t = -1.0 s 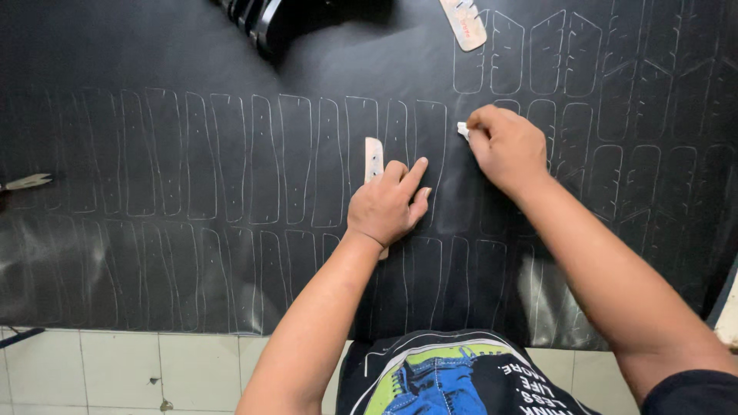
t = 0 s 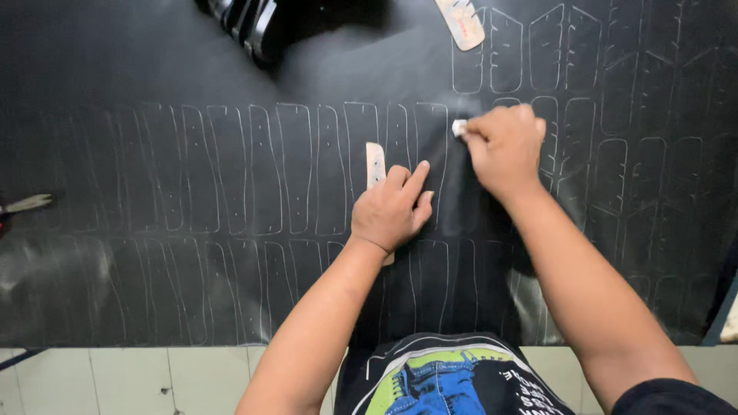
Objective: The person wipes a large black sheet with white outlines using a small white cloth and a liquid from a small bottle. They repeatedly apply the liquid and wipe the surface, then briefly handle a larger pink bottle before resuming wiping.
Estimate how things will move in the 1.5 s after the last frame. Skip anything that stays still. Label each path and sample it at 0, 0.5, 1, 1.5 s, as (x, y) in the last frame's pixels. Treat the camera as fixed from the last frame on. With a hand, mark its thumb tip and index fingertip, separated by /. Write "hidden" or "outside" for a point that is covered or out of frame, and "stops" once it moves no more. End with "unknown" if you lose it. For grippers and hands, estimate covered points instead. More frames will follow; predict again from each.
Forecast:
small white cloth: (459, 128) (496, 178) (452, 162) (454, 180)
right hand: (466, 144)/(464, 142) (498, 189)/(502, 185) (455, 169)/(454, 167) (457, 180)/(459, 176)

